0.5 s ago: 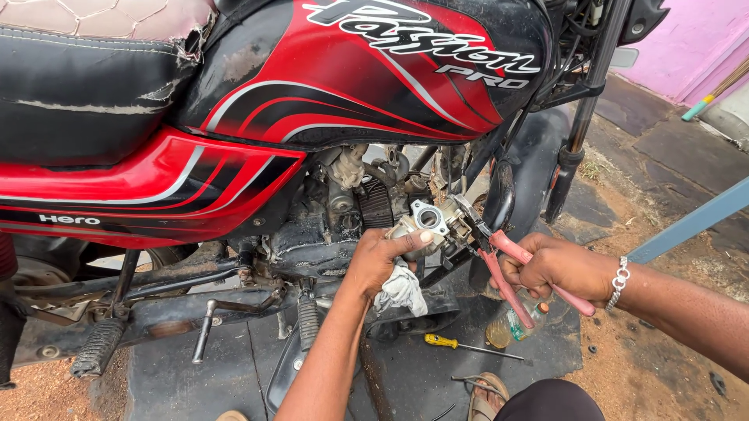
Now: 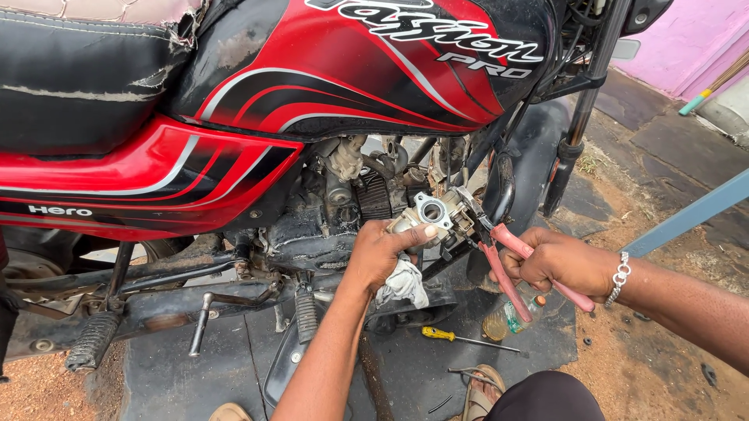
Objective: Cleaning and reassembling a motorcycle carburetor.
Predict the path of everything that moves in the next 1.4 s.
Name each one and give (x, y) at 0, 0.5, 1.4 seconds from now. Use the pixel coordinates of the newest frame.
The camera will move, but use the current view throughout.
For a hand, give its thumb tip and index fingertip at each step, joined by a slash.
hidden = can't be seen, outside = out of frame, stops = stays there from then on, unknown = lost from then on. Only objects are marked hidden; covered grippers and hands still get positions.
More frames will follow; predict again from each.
metal carburetor: (435, 219) (418, 225) (431, 227)
red-handled pliers: (503, 251) (512, 277) (444, 383)
left hand: (430, 233)/(428, 237) (405, 223)/(410, 238) (402, 225)/(421, 243)
right hand: (533, 283)/(543, 276) (539, 322)/(512, 329) (421, 385)/(425, 378)

